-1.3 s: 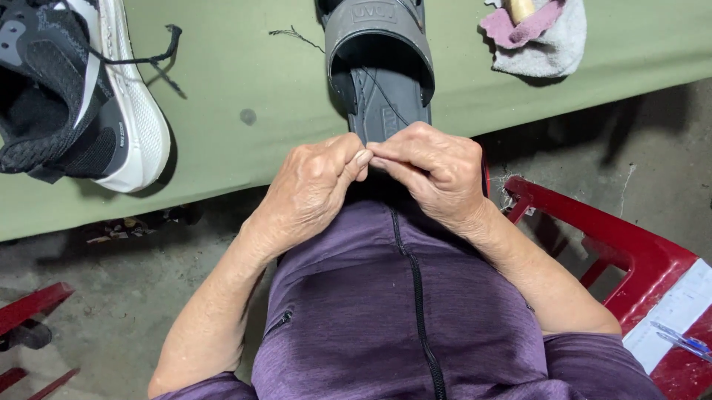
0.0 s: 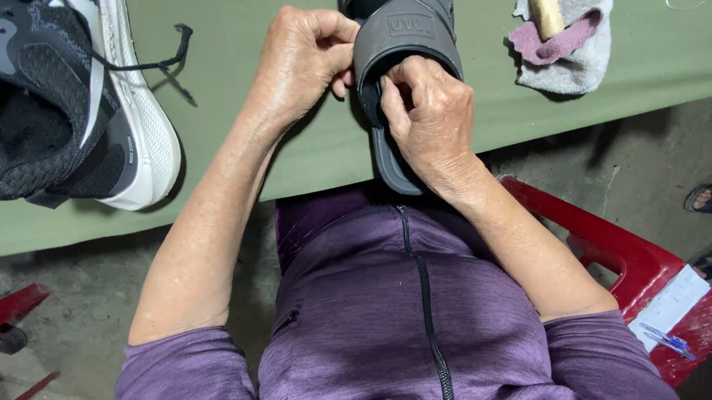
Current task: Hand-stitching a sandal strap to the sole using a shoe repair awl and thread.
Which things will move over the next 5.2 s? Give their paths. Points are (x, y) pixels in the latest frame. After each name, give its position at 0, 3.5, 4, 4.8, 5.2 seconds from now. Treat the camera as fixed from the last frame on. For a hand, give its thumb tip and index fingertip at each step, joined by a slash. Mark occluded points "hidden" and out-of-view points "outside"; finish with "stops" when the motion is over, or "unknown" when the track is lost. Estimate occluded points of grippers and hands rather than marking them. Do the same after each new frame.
grey slide sandal: (407, 61) (385, 92) (409, 160) (387, 159) (375, 139)
black thread: hidden (318, 53) (318, 53) (368, 44) (352, 17)
left hand: (352, 58)/(368, 59) (301, 94)/(296, 65) (310, 159)/(341, 151) (362, 109)/(322, 132) (347, 87)/(307, 104)

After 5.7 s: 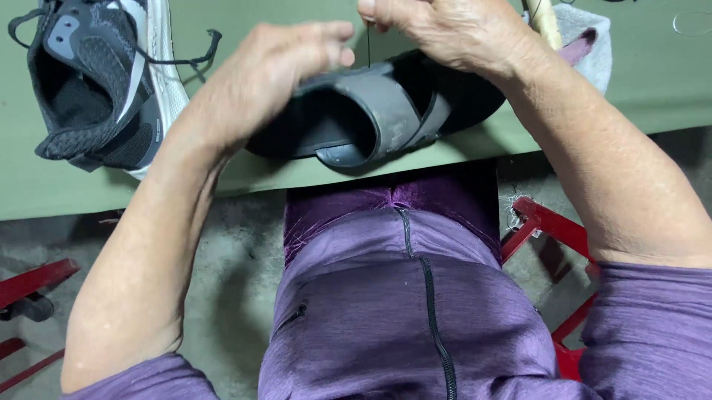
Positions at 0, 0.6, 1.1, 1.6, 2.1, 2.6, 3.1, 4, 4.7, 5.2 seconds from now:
grey slide sandal: (378, 113) (379, 102) (370, 113) (364, 130) (378, 128) (379, 104) (390, 109) (400, 141) (384, 82) (378, 70)
black thread: (368, 42) (368, 10) hidden hidden hidden hidden hidden (393, 82) (367, 23) (367, 23)
left hand: (349, 59)/(357, 28) (372, 34)/(361, 50) (360, 37)/(362, 55) (375, 16)/(368, 54) (388, 2)/(383, 28) (361, 66)/(337, 80) (361, 93)/(349, 90) (342, 162)/(367, 117) (305, 120)/(338, 70) (300, 103)/(341, 54)
right hand: (363, 3)/(378, 27) (404, 65)/(398, 46) (411, 44)/(407, 48) (415, 74)/(427, 88) (370, 76)/(376, 83) (387, 25)/(422, 44) unknown

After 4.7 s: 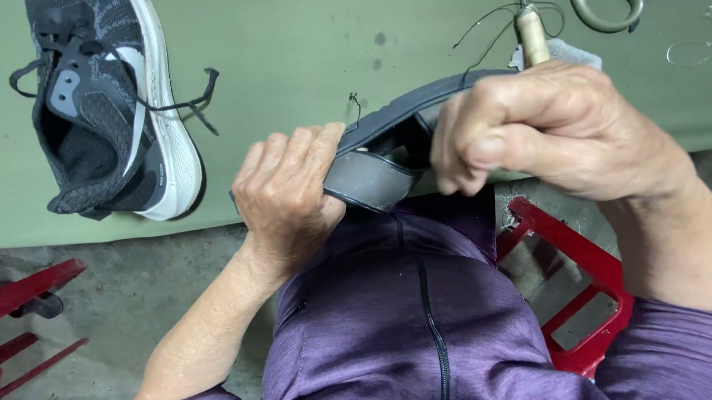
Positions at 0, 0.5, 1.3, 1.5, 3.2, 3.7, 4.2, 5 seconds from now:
grey slide sandal: (378, 144) (373, 140) (377, 156) (378, 157) (380, 134) (392, 118) (389, 111) (390, 127)
wooden-handled awl: (531, 29) (531, 29) (531, 29) (531, 29) (531, 29) (534, 31) (605, 44) (431, 164)
black thread: (356, 104) (356, 104) (393, 115) hidden (378, 57) stops
left hand: (303, 176)/(334, 128) (298, 165)/(337, 118) (340, 132)/(360, 117) (338, 134)/(359, 119) (344, 117)/(331, 130) (319, 150)/(327, 95) (305, 148)/(345, 127) (339, 151)/(352, 157)
right hand: (476, 146)/(488, 174) (447, 111)/(458, 119) (384, 88)/(404, 95) (382, 123)/(386, 117) unknown

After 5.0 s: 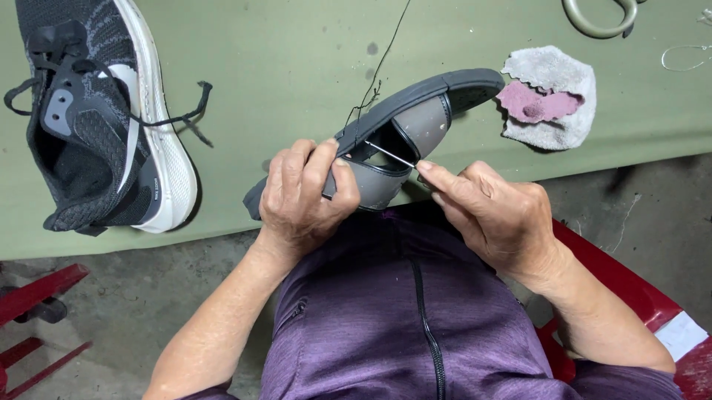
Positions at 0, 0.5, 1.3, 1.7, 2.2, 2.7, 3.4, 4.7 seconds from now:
grey slide sandal: (378, 136) (376, 127) (365, 115) (363, 117) (366, 116) (363, 120) (371, 121) (367, 125)
wooden-handled awl: (421, 170) (443, 175) (399, 153) (394, 155) (405, 162) (393, 161) (400, 161) (352, 215)
left hand: (328, 159)/(341, 166) (329, 155)/(319, 160) (324, 142)/(334, 149) (330, 145)/(340, 152) (332, 149)/(339, 155) (331, 149)/(341, 156) (363, 203)/(318, 122) (367, 155)/(313, 124)
right hand: (445, 187)/(428, 164) (448, 188)/(440, 160) (426, 164)/(418, 139) (425, 166)/(417, 137) (435, 174)/(426, 145) (427, 170)/(418, 140) (424, 167)/(417, 143) (413, 191)/(399, 165)

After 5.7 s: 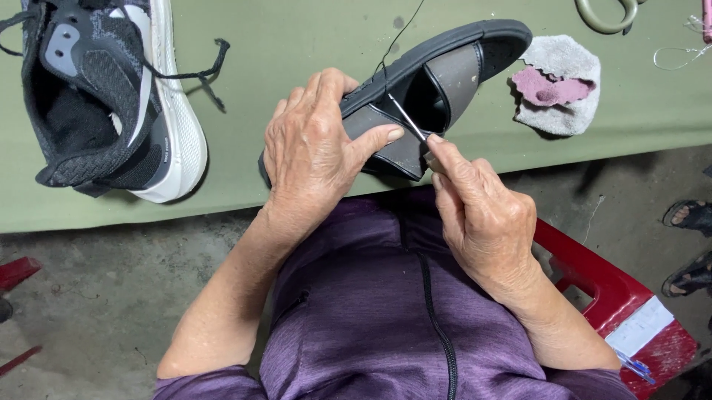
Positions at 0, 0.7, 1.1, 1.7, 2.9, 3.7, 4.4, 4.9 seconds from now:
grey slide sandal: (400, 98) (404, 94) (405, 94) (400, 79) (399, 86) (421, 70) (445, 83) (446, 91)
wooden-handled awl: (428, 147) (426, 144) (426, 143) (462, 121) (471, 94) (487, 97) (473, 125) (474, 135)
left hand: (403, 131)/(348, 93) (405, 128)/(352, 94) (382, 99)/(357, 98) (356, 70)/(345, 79) (326, 115)/(339, 79) (353, 89)/(356, 52) (379, 82)/(389, 92) (385, 87)/(392, 98)
right hand: (444, 168)/(437, 139) (444, 164)/(434, 136) (440, 161)/(432, 135) (469, 140)/(467, 106) (477, 111)/(479, 68) (492, 107)/(494, 72) (488, 148)/(483, 112) (488, 156)/(482, 124)

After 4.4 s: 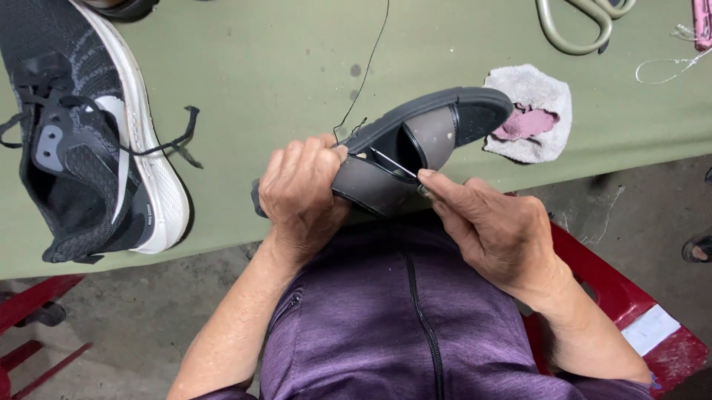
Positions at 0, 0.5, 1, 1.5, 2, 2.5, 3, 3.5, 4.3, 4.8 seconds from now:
grey slide sandal: (389, 150) (391, 158) (386, 154) (383, 144) (381, 134) (386, 143) (390, 157) (394, 162) (395, 160) (401, 157)
wooden-handled awl: (423, 183) (426, 191) (421, 186) (414, 174) (410, 163) (415, 175) (419, 191) (421, 198) (427, 192) (433, 192)
left hand: (326, 155)/(338, 161) (331, 160)/(341, 166) (331, 151)/(339, 163) (343, 140)/(336, 168) (338, 139)/(336, 163) (364, 147)/(344, 149) (364, 162)/(346, 163) (352, 156)/(349, 170) (361, 158)/(347, 172) (357, 167)/(352, 172)
right hand: (440, 203)/(429, 174) (441, 209)/(431, 183) (438, 202)/(428, 178) (430, 192)/(420, 168) (424, 181)/(413, 158) (429, 196)/(420, 164) (434, 208)/(426, 182) (435, 215)/(418, 188) (442, 212)/(428, 181) (453, 208)/(436, 182)

